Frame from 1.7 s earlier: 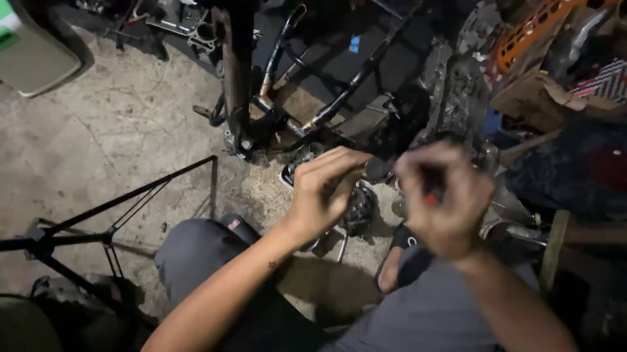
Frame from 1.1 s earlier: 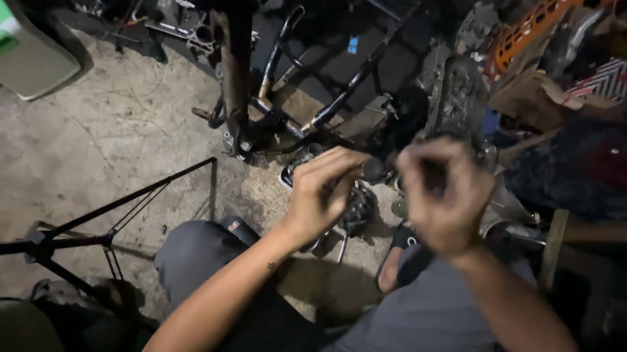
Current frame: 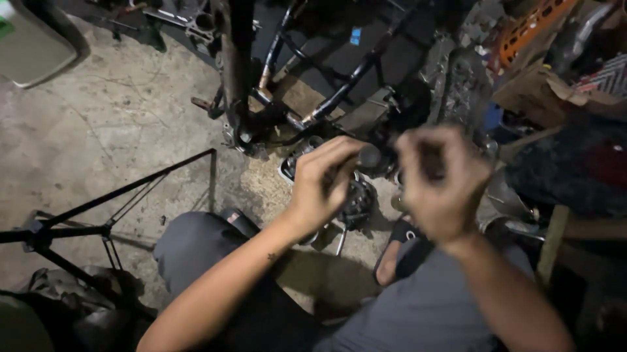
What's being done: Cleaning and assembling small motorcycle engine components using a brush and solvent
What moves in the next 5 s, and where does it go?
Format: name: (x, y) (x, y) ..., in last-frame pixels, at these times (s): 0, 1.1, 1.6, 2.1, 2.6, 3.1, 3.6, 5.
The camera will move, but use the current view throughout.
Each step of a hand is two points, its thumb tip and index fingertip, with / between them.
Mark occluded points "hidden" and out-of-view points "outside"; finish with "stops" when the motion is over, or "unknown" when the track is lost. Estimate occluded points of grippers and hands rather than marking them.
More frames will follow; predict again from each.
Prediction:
folded reddish-brown sandpaper: (429, 158) (433, 151) (414, 166) (418, 157) (418, 173) (438, 150) (426, 160) (431, 148)
left hand: (360, 157)/(370, 153) (359, 161)/(374, 164) (359, 152)/(370, 148) (365, 157)/(368, 154) (363, 158)/(373, 155) (372, 163)/(382, 160) (370, 164)/(379, 159) (363, 166)/(375, 161)
right hand: (406, 133)/(411, 139) (410, 127)/(412, 132) (392, 154)/(391, 155) (399, 152)/(401, 149) (392, 156)/(395, 161) (415, 128)/(418, 133) (398, 135)/(401, 141) (409, 128)/(414, 134)

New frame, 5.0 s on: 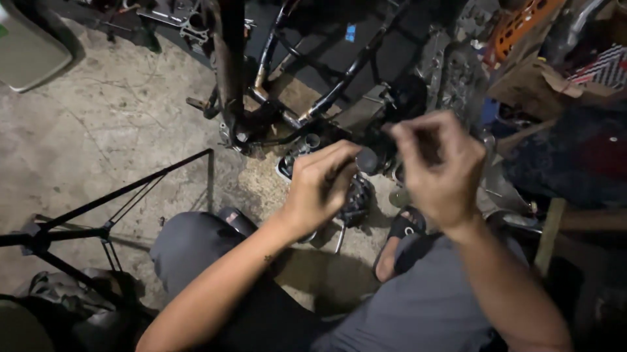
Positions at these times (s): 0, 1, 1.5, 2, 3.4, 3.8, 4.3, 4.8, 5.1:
folded reddish-brown sandpaper: (423, 143) (412, 161) (415, 162) (398, 175) (419, 145) (423, 164) (420, 150) (409, 173) (415, 164)
right hand: (401, 123)/(405, 129) (392, 154)/(394, 155) (390, 142)/(392, 148) (367, 160)/(370, 165) (395, 129)/(402, 132) (393, 145)/(401, 150) (398, 131)/(405, 137) (388, 155)/(389, 162) (390, 145)/(393, 152)

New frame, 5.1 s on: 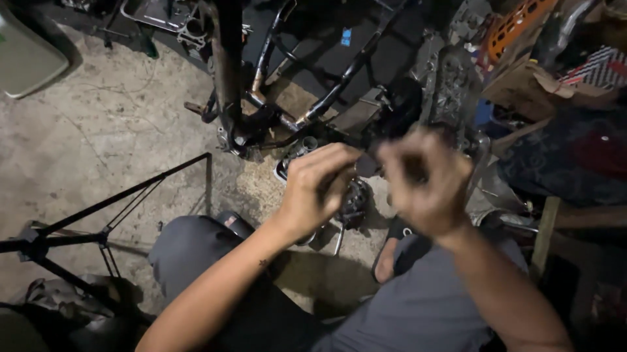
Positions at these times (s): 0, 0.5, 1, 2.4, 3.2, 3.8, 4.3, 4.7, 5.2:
folded reddish-brown sandpaper: (411, 164) (408, 156) (415, 160) (402, 174) (421, 148) (422, 152) (405, 172) (423, 160) (407, 172)
right hand: (386, 146)/(390, 153) (380, 160)/(384, 158) (381, 156)/(388, 159) (374, 166)/(382, 169) (398, 127)/(405, 136) (397, 133)/(406, 140) (382, 153)/(380, 165) (395, 138)/(401, 149) (386, 148)/(385, 163)

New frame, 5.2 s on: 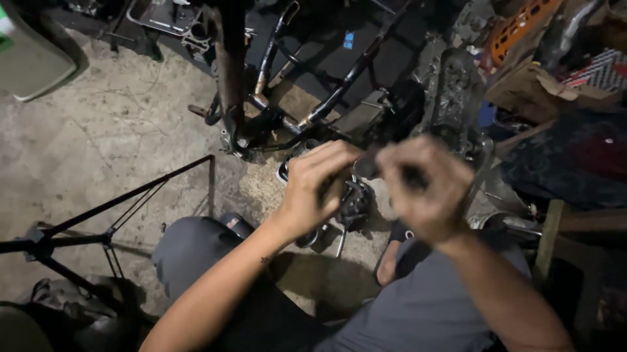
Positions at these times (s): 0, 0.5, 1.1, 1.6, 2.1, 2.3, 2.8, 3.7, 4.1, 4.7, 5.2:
folded reddish-brown sandpaper: (408, 174) (400, 193) (400, 187) (421, 177) (406, 162) (407, 158) (414, 156) (397, 180) (420, 154) (415, 160) (397, 182)
left hand: (347, 167)/(366, 168) (350, 168)/(365, 170) (351, 168)/(367, 171) (345, 169)/(363, 169) (358, 163)/(369, 167) (361, 165)/(370, 164) (355, 160)/(367, 158) (351, 163)/(365, 161) (356, 165)/(366, 164) (352, 166)/(363, 164) (351, 167)/(364, 165)
right hand: (386, 150)/(385, 165) (368, 172)/(373, 181) (365, 169)/(374, 176) (383, 155)/(390, 169) (380, 165)/(382, 158) (376, 159)/(381, 158) (395, 152)/(391, 148) (374, 160)/(380, 168) (396, 136)/(402, 144) (391, 142)/(397, 149) (373, 168)/(376, 177)

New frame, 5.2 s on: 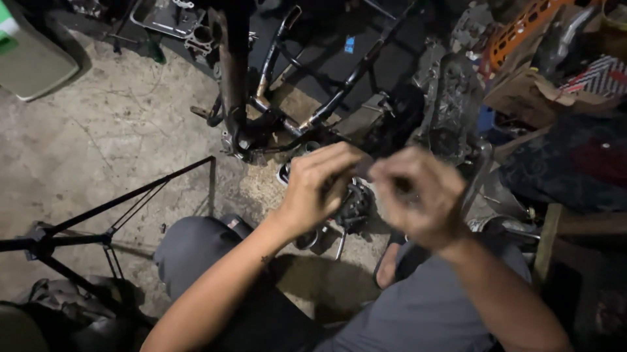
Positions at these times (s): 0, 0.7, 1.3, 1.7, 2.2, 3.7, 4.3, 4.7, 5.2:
dark metal engine valve: (363, 167) (365, 168) (358, 159) (354, 157) (359, 159) (369, 170) (371, 171) (367, 166) (367, 166)
folded reddish-brown sandpaper: (400, 182) (424, 158) (417, 153) (410, 158) (401, 169) (408, 174) (415, 175) (434, 144) (412, 164)
left hand: (354, 167)/(367, 165) (357, 167)/(367, 163) (351, 158)/(363, 154) (354, 154)/(363, 152) (355, 157)/(364, 153) (366, 167)/(375, 168) (364, 168)/(375, 169) (361, 163)/(376, 164) (359, 164)/(373, 163)
right hand: (376, 168)/(378, 176) (397, 139)/(403, 146) (405, 148)/(411, 134) (392, 159)/(400, 151) (387, 165)/(392, 155) (376, 166)/(378, 163) (383, 164)/(385, 165) (418, 137)/(412, 133) (384, 159)/(390, 155)

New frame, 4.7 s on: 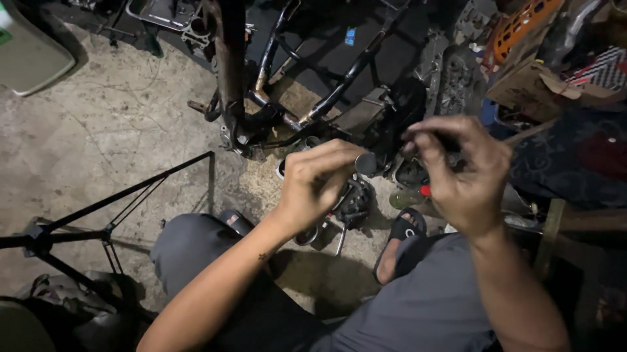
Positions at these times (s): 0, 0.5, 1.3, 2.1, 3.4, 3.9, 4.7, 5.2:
dark metal engine valve: (365, 163) (366, 164) (368, 167) (351, 134) (340, 160) (334, 145) (333, 148) (356, 143)
folded reddish-brown sandpaper: (435, 141) (412, 161) (406, 172) (391, 134) (379, 140) (375, 159) (370, 147) (395, 150)
left hand: (360, 161)/(375, 161) (358, 161)/(372, 161) (361, 164)/(374, 168) (359, 144)/(365, 142) (366, 157)/(362, 147) (364, 151)/(364, 146) (369, 158)/(367, 144) (360, 153)/(377, 124)
right hand: (419, 134)/(412, 130) (383, 156)/(390, 153) (372, 160)/(375, 159) (405, 125)/(408, 112) (376, 151)/(387, 149) (388, 148)/(381, 150) (381, 159)/(384, 143) (405, 152)/(412, 144)

